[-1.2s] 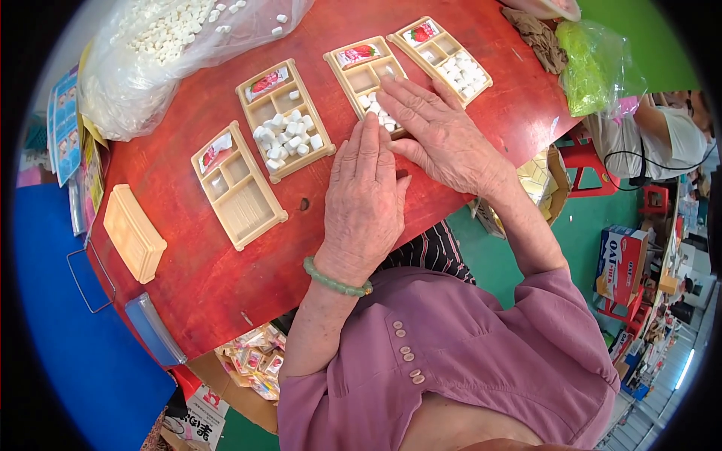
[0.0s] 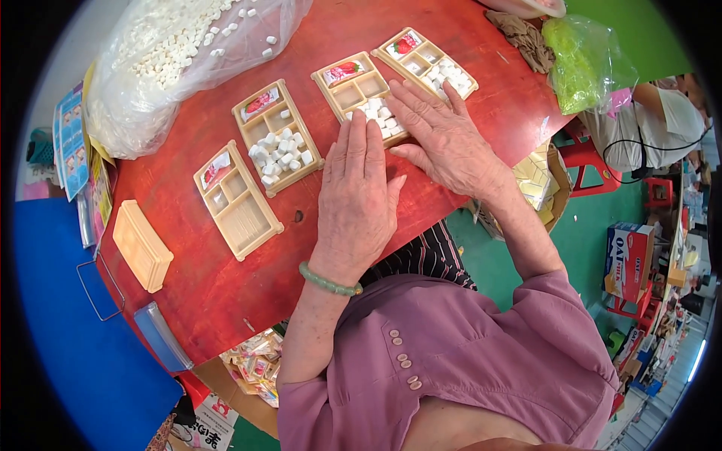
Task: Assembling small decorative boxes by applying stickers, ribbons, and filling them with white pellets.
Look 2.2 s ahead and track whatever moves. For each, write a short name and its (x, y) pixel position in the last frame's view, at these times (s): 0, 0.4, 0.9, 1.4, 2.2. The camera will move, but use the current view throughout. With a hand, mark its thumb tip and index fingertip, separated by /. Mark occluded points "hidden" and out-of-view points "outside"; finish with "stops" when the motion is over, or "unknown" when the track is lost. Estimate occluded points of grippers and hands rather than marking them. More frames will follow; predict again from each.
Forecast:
beige compartment tray with strawberry sticker and white pellets: (276, 136) (276, 136) (276, 136) (286, 137) (302, 140)
left hand: (396, 175)/(374, 123) (396, 168)/(379, 120) (385, 181)/(368, 129) (306, 197)/(265, 158) (307, 196)/(289, 165)
right hand: (399, 150)/(390, 96) (396, 156)/(390, 105) (388, 155)/(376, 103) (318, 185)/(291, 141) (341, 198)/(304, 159)

